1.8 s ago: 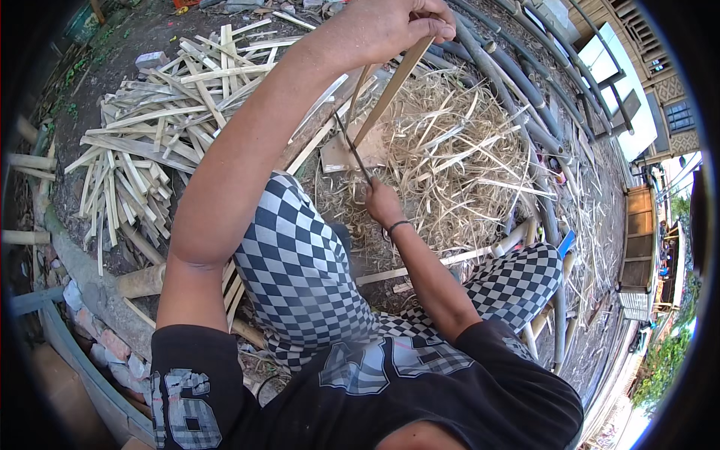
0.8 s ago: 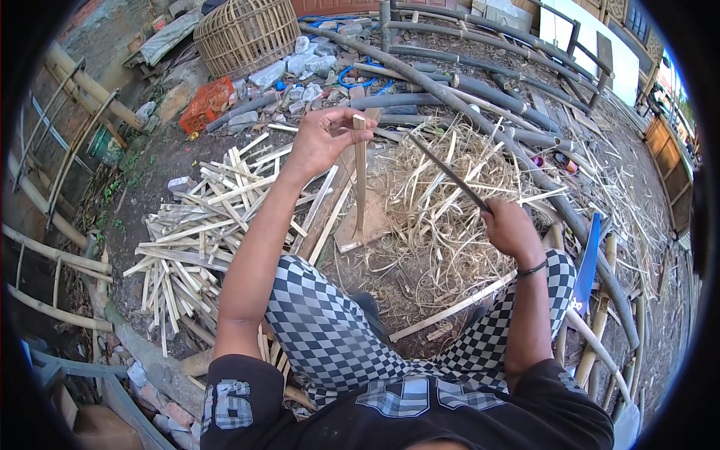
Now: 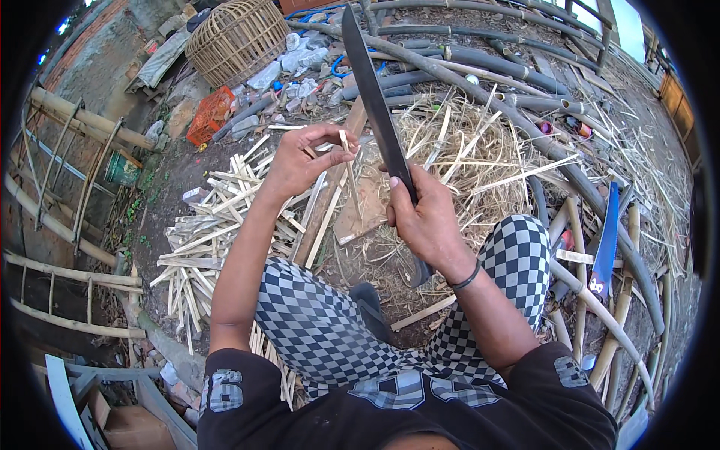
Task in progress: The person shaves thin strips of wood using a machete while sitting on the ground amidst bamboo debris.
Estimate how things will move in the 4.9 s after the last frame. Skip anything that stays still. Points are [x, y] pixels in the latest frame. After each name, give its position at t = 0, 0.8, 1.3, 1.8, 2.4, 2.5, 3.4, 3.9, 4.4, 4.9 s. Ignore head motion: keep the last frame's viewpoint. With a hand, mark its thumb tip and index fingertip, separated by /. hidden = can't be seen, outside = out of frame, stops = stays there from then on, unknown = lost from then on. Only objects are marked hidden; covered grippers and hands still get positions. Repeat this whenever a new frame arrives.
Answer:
long dark machete: [385, 133] [362, 120] [361, 123] [354, 134] [416, 146] [417, 145] [349, 147] [345, 146] [417, 103] [298, 162]
flat pale bamboo strip: [352, 178] [358, 171] [360, 173] [352, 181] [341, 180] [341, 178] [334, 170] [328, 167] [337, 180] [332, 189]
left hand: [351, 155]/[352, 133] [357, 178]/[358, 154] [358, 182]/[357, 166] [347, 190]/[344, 174] [334, 164]/[333, 153] [332, 158]/[329, 154] [317, 140]/[314, 141] [310, 136]/[304, 127] [300, 145]/[306, 137] [302, 183]/[293, 181]
right hand: [397, 179]/[388, 169] [373, 184]/[375, 152] [373, 185]/[373, 156] [365, 187]/[368, 168] [403, 162]/[402, 160] [405, 165]/[403, 162] [359, 191]/[363, 186] [354, 192]/[360, 175] [402, 132]/[393, 128] [320, 217]/[326, 196]

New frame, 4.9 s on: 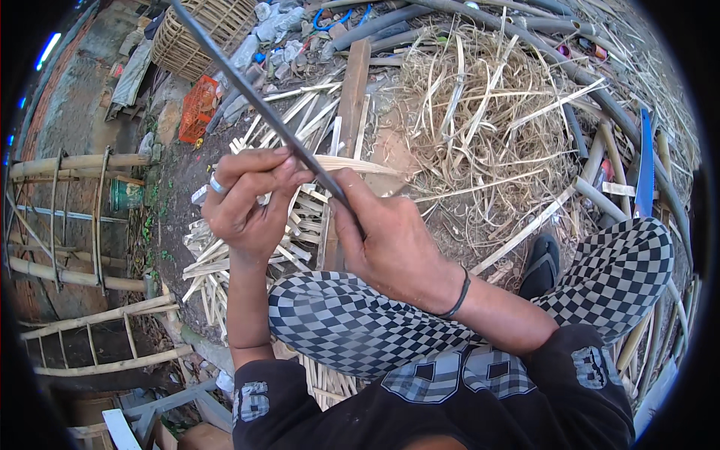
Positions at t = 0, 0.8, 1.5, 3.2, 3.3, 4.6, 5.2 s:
long dark machete: [290, 139] [336, 155] [284, 170] [311, 161] [306, 165] [298, 167] [328, 169]
flat pale bamboo strip: [347, 164] [342, 170] [353, 180] [366, 170] [364, 172] [343, 170] [327, 180]
left hand: [304, 166]/[290, 168] [283, 185]/[265, 193] [294, 202]/[276, 207] [246, 165]/[272, 210] [247, 169]/[273, 213] [222, 165]/[248, 205] [219, 190]/[234, 223]
right hand: [339, 206]/[341, 175] [357, 203]/[358, 187] [340, 211]/[335, 193] [345, 201]/[350, 195] [343, 203]/[347, 197] [342, 203]/[344, 198] [346, 194]/[347, 193]

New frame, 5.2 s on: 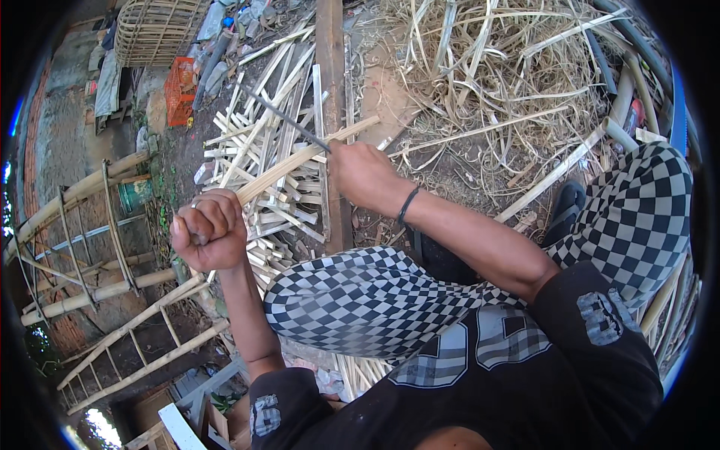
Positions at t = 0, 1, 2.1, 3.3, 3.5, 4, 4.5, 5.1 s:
long dark machete: [306, 134] [301, 134] [409, 124] [251, 13] [190, 36] [231, 21] [231, 42] [250, 28]
flat pale bamboo strip: [295, 160] [299, 157] [264, 135] [314, 118] [317, 119] [319, 126] [332, 128] [339, 135]
left hand: [173, 217]/[204, 238] [170, 212]/[200, 232] [172, 126]/[185, 115] [308, 78]/[299, 60] [304, 81]/[294, 61] [315, 101]/[310, 65] [320, 102]/[315, 59] [333, 112]/[330, 85]
right hand: [332, 159]/[334, 156] [331, 160]/[332, 156] [409, 136]/[418, 139] [312, 101]/[302, 79] [254, 89]/[258, 56] [310, 111]/[278, 66] [308, 124]/[286, 68] [306, 116]/[302, 81]

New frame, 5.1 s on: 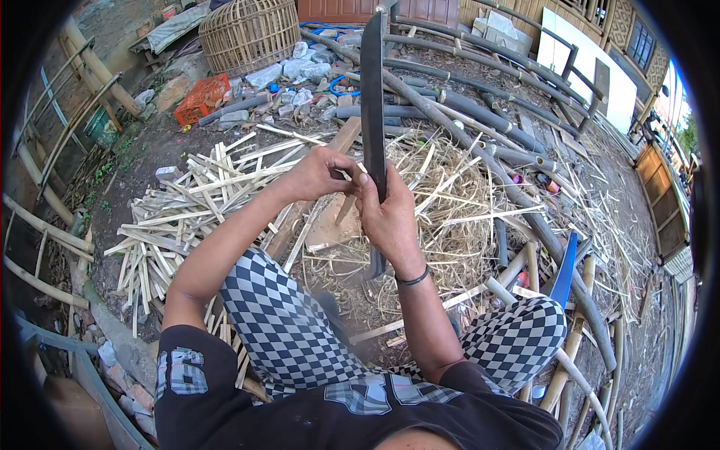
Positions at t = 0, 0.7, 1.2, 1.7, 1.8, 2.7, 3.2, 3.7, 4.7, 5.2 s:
long dark machete: [374, 135] [371, 134] [364, 133] [363, 134] [359, 135] [359, 126] [354, 129] [356, 132] [352, 128] [349, 132]
flat pale bamboo strip: [350, 199] [351, 199] [355, 184] [350, 186] [348, 188] [350, 184] [350, 186] [351, 185] [349, 179] [347, 171]
left hand: [357, 187]/[362, 176] [352, 194]/[356, 184] [348, 195]/[353, 187] [343, 194]/[351, 179] [344, 194]/[354, 178] [350, 195]/[346, 186] [351, 198]/[351, 188] [351, 194]/[350, 182] [348, 189]/[348, 177] [349, 186]/[346, 176]
right hand: [364, 176]/[367, 165] [365, 182]/[366, 169] [364, 187]/[372, 163] [359, 185]/[366, 162] [358, 186]/[366, 164] [356, 187]/[366, 165] stops

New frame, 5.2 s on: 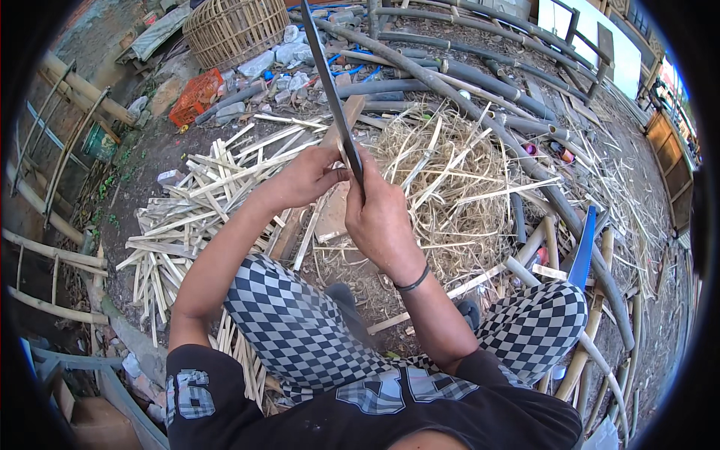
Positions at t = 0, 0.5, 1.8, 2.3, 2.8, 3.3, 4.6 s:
long dark machete: [340, 118] [337, 117] [330, 130] [329, 146] [333, 169] [338, 178] [383, 240]
flat pale bamboo strip: [344, 160] [349, 158] [336, 159] [331, 168] [332, 174] [328, 177] [346, 171]
left hand: [348, 176]/[344, 165] [339, 144]/[334, 127] [322, 136]/[314, 134] [313, 137]/[304, 133] [283, 147]/[277, 146] [268, 144]/[260, 147] [308, 146]/[302, 122]
right hand: [357, 185]/[358, 144] [361, 176]/[357, 133] [354, 178]/[351, 152] [351, 186]/[357, 180] [353, 209]/[353, 198] [356, 217]/[355, 206] [377, 249]/[382, 246]

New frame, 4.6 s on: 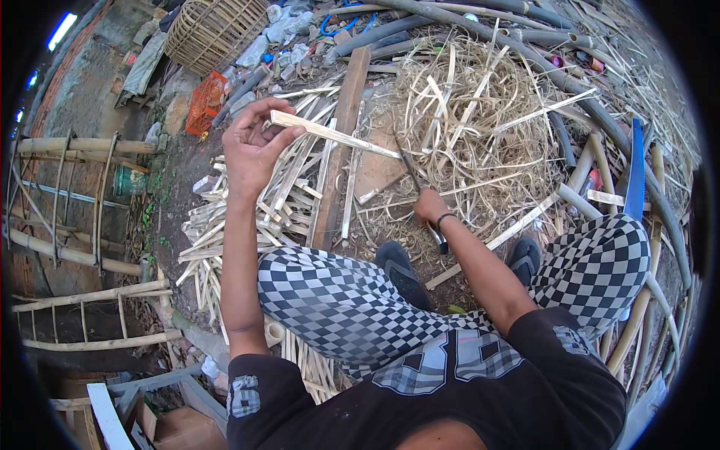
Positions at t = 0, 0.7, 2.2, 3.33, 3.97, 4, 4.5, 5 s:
long dark machete: [419, 189] [324, 107] [297, 144] [294, 139] [288, 142] [286, 144] [280, 140] [286, 133]
flat pale bamboo strip: [340, 137] [333, 147] [345, 162] [346, 156] [343, 154] [342, 156] [344, 158] [348, 156]
left hand: [291, 127]/[276, 105] [332, 148]/[338, 141] [306, 178]/[296, 161] [306, 167]/[290, 171] [299, 165]/[284, 167] [300, 166]/[285, 169] [301, 168]/[290, 170] [300, 169]/[291, 172]
right hand: [414, 200]/[419, 196] [350, 155]/[351, 143] [343, 204]/[347, 173] [360, 204]/[356, 179] [346, 209]/[341, 183] [345, 210]/[341, 183] [350, 203]/[343, 175] [349, 199]/[341, 170]

